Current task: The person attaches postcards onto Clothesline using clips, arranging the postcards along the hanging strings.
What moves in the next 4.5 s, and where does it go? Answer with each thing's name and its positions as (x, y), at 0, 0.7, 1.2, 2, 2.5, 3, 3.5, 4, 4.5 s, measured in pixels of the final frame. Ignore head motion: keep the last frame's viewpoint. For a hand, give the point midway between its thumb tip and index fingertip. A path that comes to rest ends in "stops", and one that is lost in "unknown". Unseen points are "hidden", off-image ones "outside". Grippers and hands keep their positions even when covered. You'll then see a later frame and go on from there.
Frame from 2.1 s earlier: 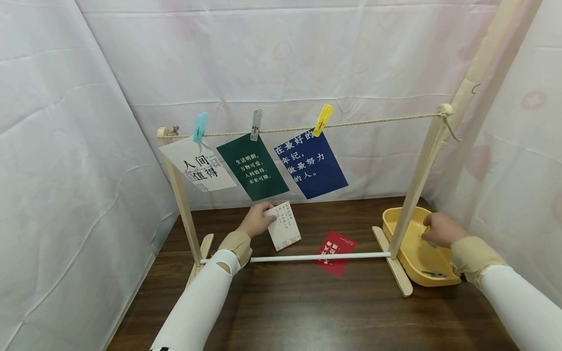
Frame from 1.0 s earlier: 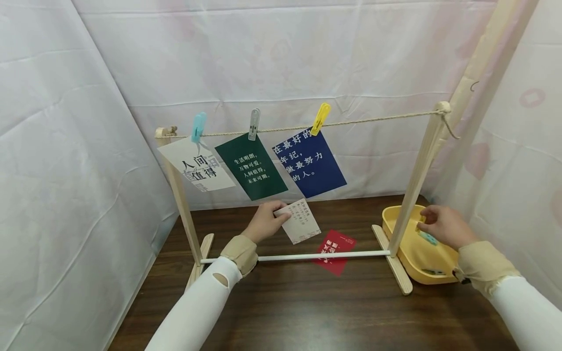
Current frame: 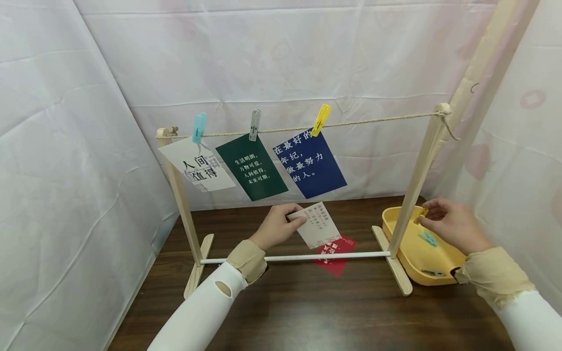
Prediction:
cream postcard with red text: (315, 225) (328, 226) (334, 225) (347, 218) (353, 208) (354, 191) (357, 177) (361, 165) (365, 160)
yellow clip: (421, 214) (417, 214) (416, 213) (411, 205) (412, 197) (412, 189) (417, 175) (417, 161) (416, 146)
left hand: (306, 219) (316, 221) (321, 221) (334, 213) (340, 202) (340, 185) (345, 171) (351, 159) (356, 151)
right hand: (422, 217) (420, 217) (420, 216) (417, 208) (418, 201) (419, 195) (426, 179) (426, 162) (426, 144)

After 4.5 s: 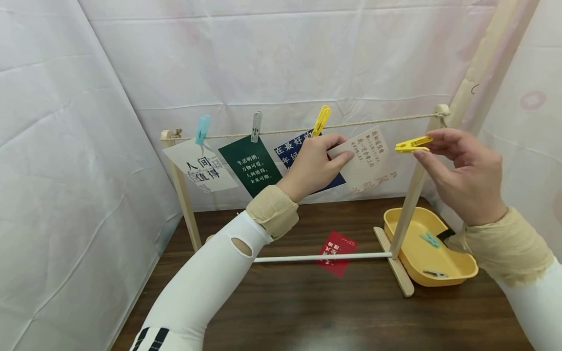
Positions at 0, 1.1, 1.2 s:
yellow clip: (414, 145) (390, 111) hidden
right hand: (423, 143) (403, 99) unknown

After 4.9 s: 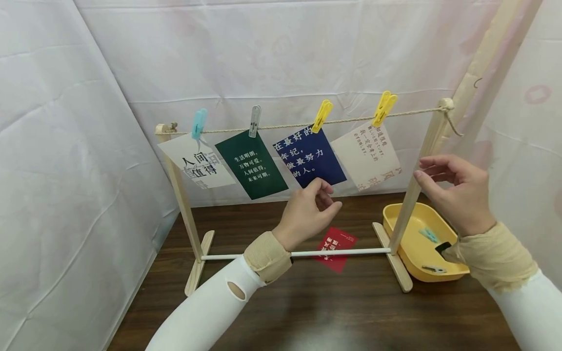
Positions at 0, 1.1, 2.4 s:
left hand: (336, 200) (330, 244) (345, 286)
right hand: (422, 168) (436, 197) (430, 226)

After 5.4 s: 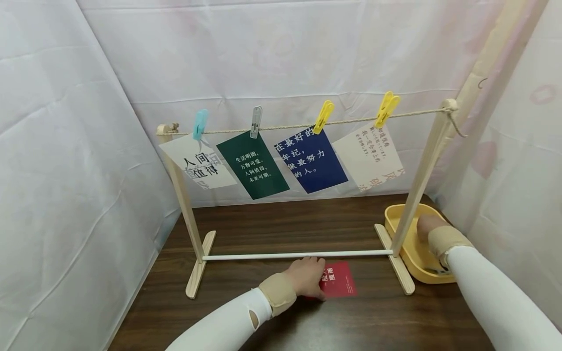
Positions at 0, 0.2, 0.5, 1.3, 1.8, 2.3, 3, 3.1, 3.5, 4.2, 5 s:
red postcard: (332, 281) (328, 286) (328, 287) (331, 282) (336, 273) (348, 255) (350, 243) (351, 242) (355, 236) (363, 221) (377, 204)
light blue clip: hidden hidden hidden (422, 221) (423, 223) (426, 216) (427, 207) (428, 206) (427, 199) (429, 196) (437, 184)
left hand: (323, 288) (321, 291) (320, 292) (329, 280) (334, 271) (343, 258) (347, 246) (347, 245) (351, 238) (360, 222) (370, 209)

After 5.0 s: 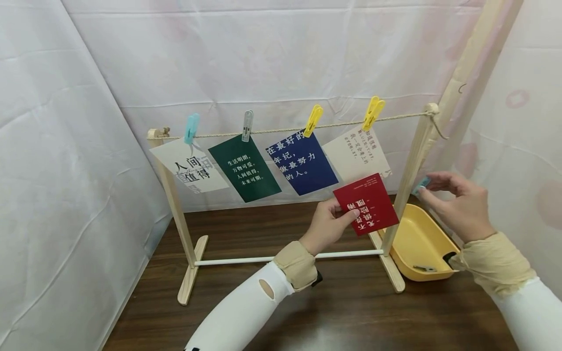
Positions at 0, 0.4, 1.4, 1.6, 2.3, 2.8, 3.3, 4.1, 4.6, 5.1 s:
red postcard: (366, 205) (370, 198) (382, 181) (384, 178) (397, 167) (404, 164) (409, 159) (413, 155) stops
light blue clip: (422, 184) (426, 174) (434, 151) (437, 145) (446, 121) (445, 111) (441, 107) (434, 100) stops
left hand: (360, 209) (364, 203) (377, 185) (380, 182) (391, 173) (397, 170) (401, 166) (406, 159) stops
right hand: (426, 184) (431, 173) (444, 149) (446, 142) (456, 116) (456, 106) (455, 92) (445, 78) (442, 81) (440, 80)

